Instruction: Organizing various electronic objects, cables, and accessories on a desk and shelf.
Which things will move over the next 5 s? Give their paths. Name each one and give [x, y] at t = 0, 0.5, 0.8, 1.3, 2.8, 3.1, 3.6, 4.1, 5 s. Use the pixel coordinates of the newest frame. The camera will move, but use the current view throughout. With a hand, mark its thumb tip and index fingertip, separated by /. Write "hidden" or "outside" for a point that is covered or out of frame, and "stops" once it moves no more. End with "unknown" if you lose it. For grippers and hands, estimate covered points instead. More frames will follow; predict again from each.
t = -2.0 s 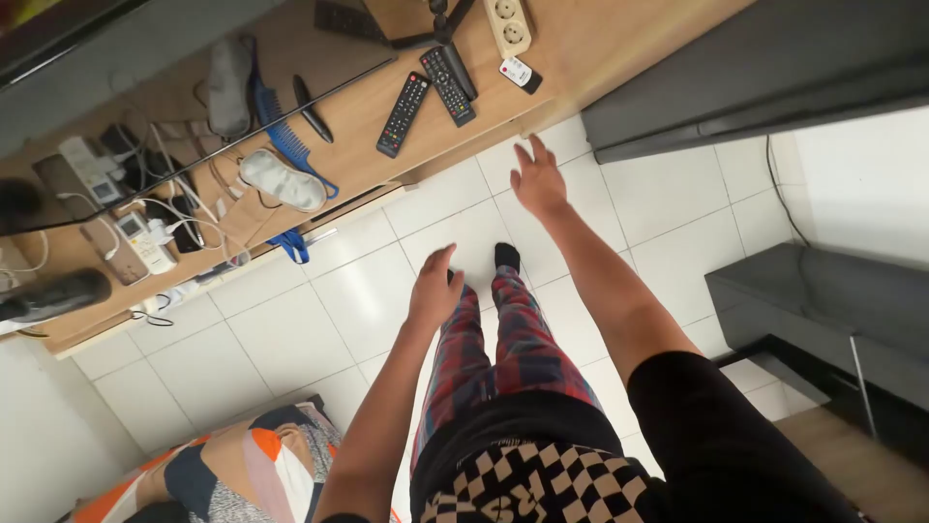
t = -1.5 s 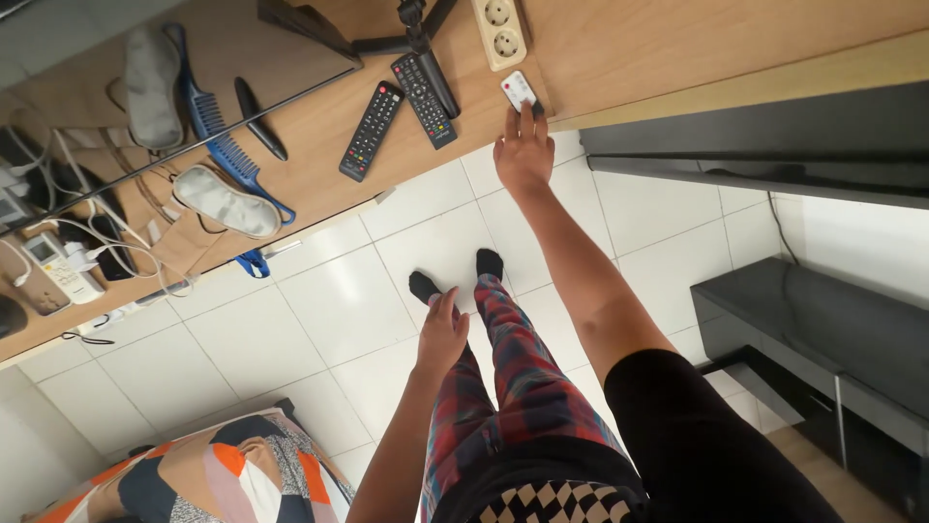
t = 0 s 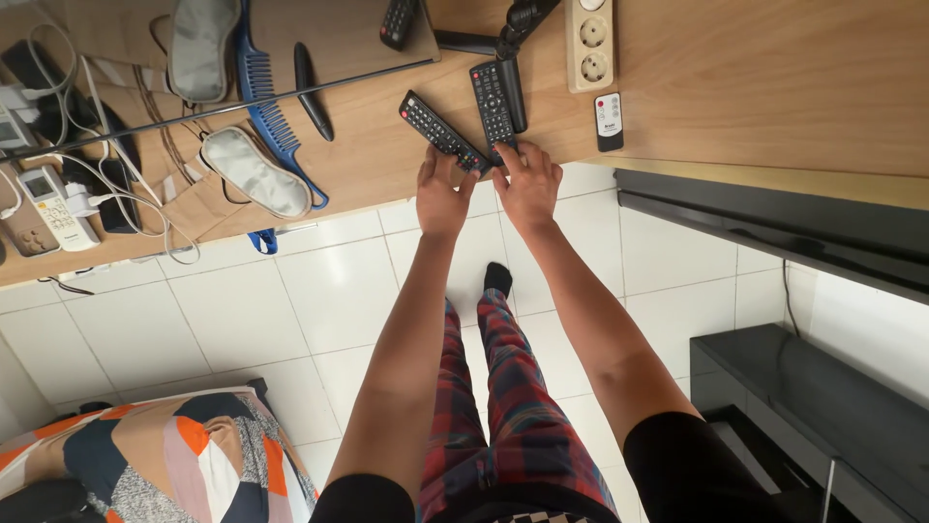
long black TV remote: [443, 132] [464, 124] [464, 123] [462, 120] [469, 126] [469, 126] [469, 126] [469, 126] hidden
black selfie stick tripod: [507, 44] [507, 44] [507, 44] [505, 43] [410, 262] [446, 271] outside outside outside
left hand: [475, 176]/[456, 153] [470, 176]/[470, 145] [468, 179]/[470, 144] [488, 181]/[500, 150] [477, 255]/[476, 236] [524, 333]/[530, 312] outside outside outside
right hand: [495, 173]/[499, 145] [495, 177]/[494, 147] [499, 174]/[494, 149] [485, 72]/[532, 18] [486, 265]/[498, 223] [523, 331]/[537, 308] outside outside outside

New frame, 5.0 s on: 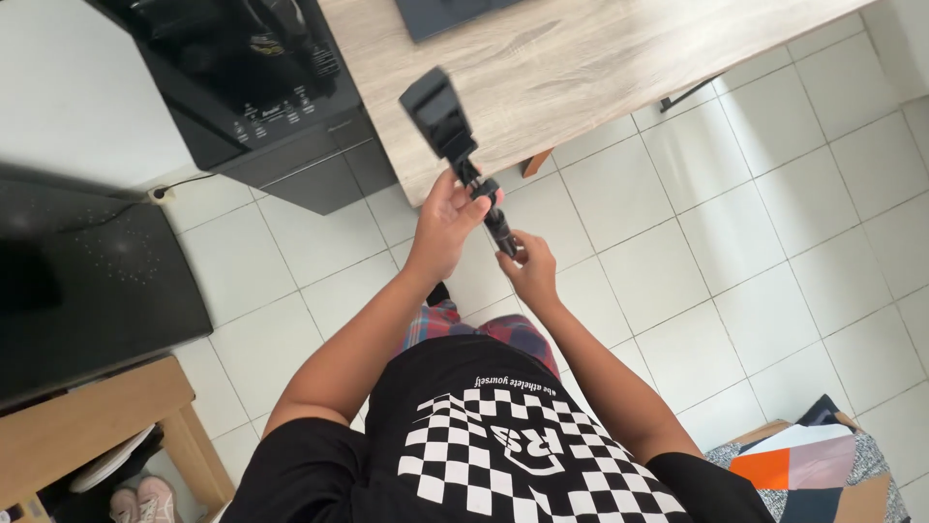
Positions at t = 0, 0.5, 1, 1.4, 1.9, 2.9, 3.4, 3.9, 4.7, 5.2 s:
black selfie stick tripod: [466, 170] [502, 89] [455, 39] [436, 1] [428, 12] [483, 1] outside outside outside outside
left hand: [483, 200]/[477, 170] [541, 93]/[526, 73] [496, 28]/[478, 15] outside outside [492, 16]/outside [484, 15]/outside outside outside outside
right hand: [499, 256]/[512, 230] [543, 181]/[546, 156] [528, 129]/[524, 107] [503, 94]/[497, 69] [514, 64]/[502, 40] [522, 16]/outside outside outside outside outside

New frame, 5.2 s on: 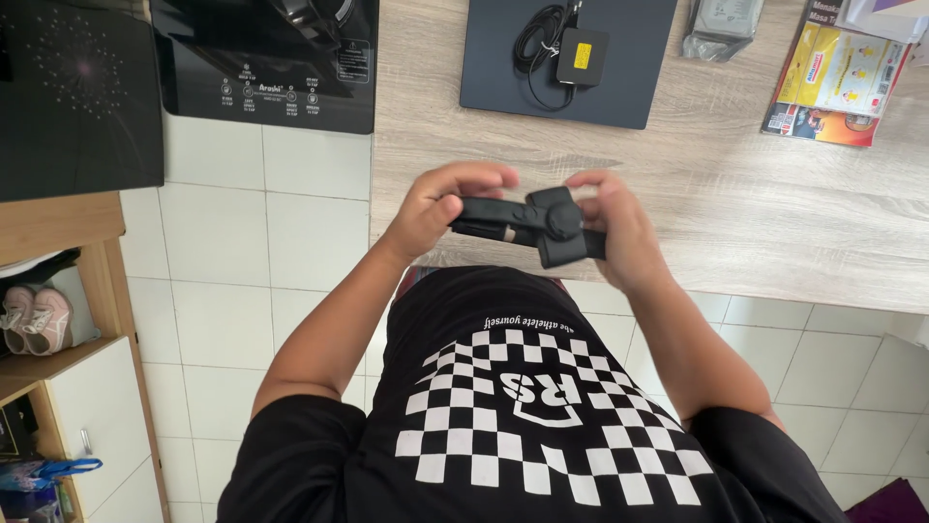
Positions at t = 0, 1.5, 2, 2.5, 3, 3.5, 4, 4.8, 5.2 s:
black selfie stick tripod: [530, 225] [511, 114] outside outside outside outside stops
dark blue laptop with charger on top: [566, 52] [566, 52] [566, 52] [566, 52] [566, 52] [566, 52] [564, 47] [566, 42] [577, 33]
gray plastic-wrapped box: [724, 20] [724, 20] [724, 20] [724, 20] [724, 20] [724, 20] [724, 20] [724, 20] outside
left hand: [461, 203]/[500, 189] [455, 94]/[452, 82] [446, 120]/[448, 116] [421, 79]/[424, 73] [443, 31]/[441, 22] [458, 57]/[452, 44] [478, 111]/[458, 63] [478, 111]/[459, 61] [511, 113]/[509, 83]
right hand: [592, 195]/[564, 197] [551, 138]/[541, 106] outside outside outside outside [638, 92]/[658, 75] [662, 74]/[687, 60] [687, 11]/outside

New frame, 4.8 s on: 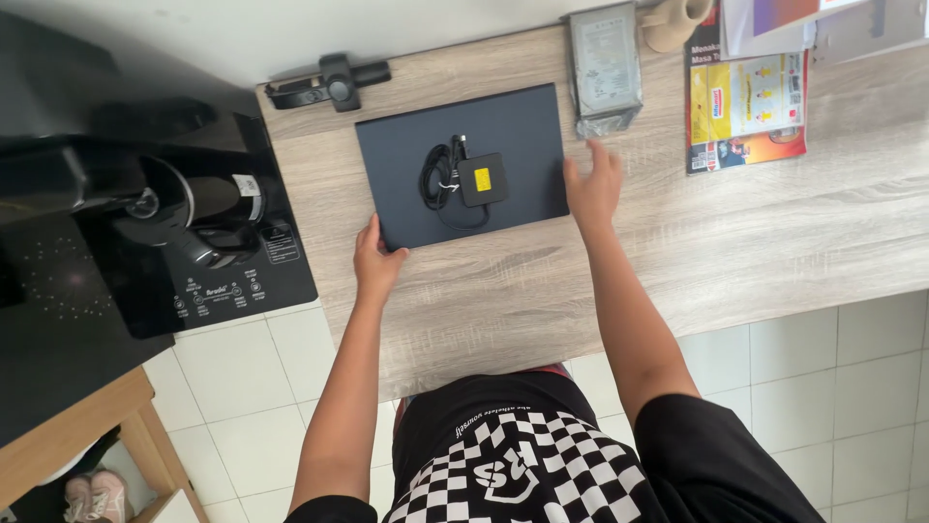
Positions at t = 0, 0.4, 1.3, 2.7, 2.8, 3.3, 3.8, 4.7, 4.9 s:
dark blue laptop with charger on top: [464, 167] [468, 164] [463, 166] [512, 107] stops
gray plastic-wrapped box: [605, 67] [603, 60] [662, 124] [662, 124] [662, 124] [669, 122] [665, 108] [658, 122] [658, 122]
left hand: [406, 250]/[375, 212] [431, 254]/[418, 233] [412, 235]/[383, 222] [457, 194]/[419, 152] [460, 196]/[420, 152] [480, 206]/[447, 176] [560, 252]/[553, 222] [525, 341]/[525, 325] [475, 398]/[472, 381]
right hand: [567, 163]/[586, 143] [569, 101]/[618, 61] [599, 174]/[618, 153] [606, 143]/[622, 127] [605, 143]/[621, 128] [651, 169]/[674, 147] [641, 166]/[671, 134] [553, 293]/[550, 281] [487, 357]/[479, 348]

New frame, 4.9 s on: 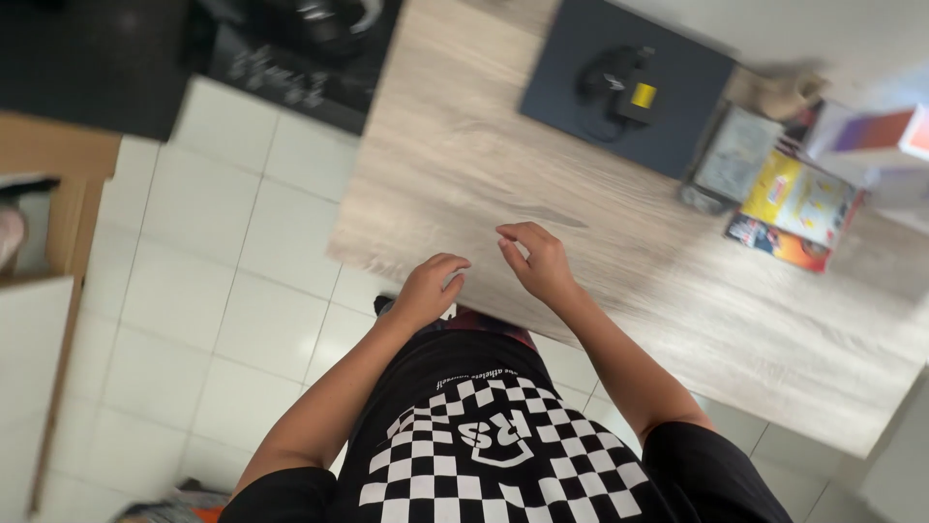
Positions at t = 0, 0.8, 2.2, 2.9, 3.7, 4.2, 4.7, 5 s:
left hand: [464, 279]/[469, 266] [114, 441]/[112, 432] outside outside outside outside outside outside
right hand: [504, 241]/[502, 230] [39, 456]/[31, 447] outside outside outside outside outside outside

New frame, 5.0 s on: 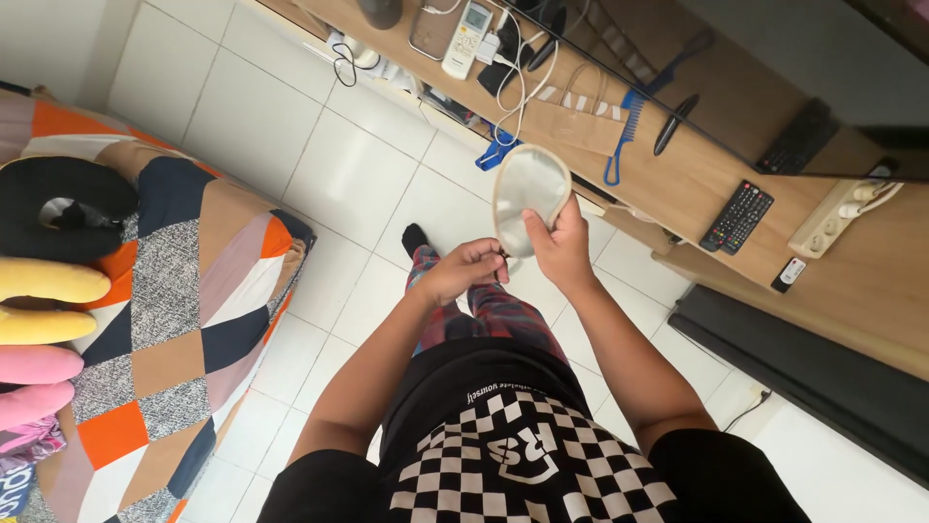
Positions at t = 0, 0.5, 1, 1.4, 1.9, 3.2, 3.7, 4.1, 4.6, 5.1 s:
long black TV remote: [729, 215] [729, 215] [729, 215] [729, 215] [729, 215] [729, 215] [729, 215] [742, 209] [784, 232] [782, 233]
shorter black TV remote: [746, 222] [746, 222] [746, 222] [746, 222] [746, 222] [746, 222] [746, 222] [760, 219] [801, 244] [798, 245]
silver-gray sleep mask: [530, 199] [557, 208] [650, 250] [624, 263] [599, 284] [825, 337] [754, 270] [749, 237] [794, 235] [809, 215]
left hand: [503, 260]/[515, 259] [509, 211]/[541, 218] [567, 249]/[565, 232] [565, 268]/[574, 265] [561, 266]/[566, 252] [732, 316]/[738, 312] [691, 268]/[696, 260] [692, 234]/[702, 221] [739, 237]/[743, 215] [713, 231]/[732, 209]
right hand: [527, 213]/[537, 186] [554, 232]/[548, 205] [616, 256]/[620, 241] [614, 278]/[623, 253] [600, 283]/[613, 255] [767, 340]/[762, 325] [718, 273]/[728, 266] [727, 238]/[755, 230] [767, 253]/[799, 251] [728, 237]/[745, 221]

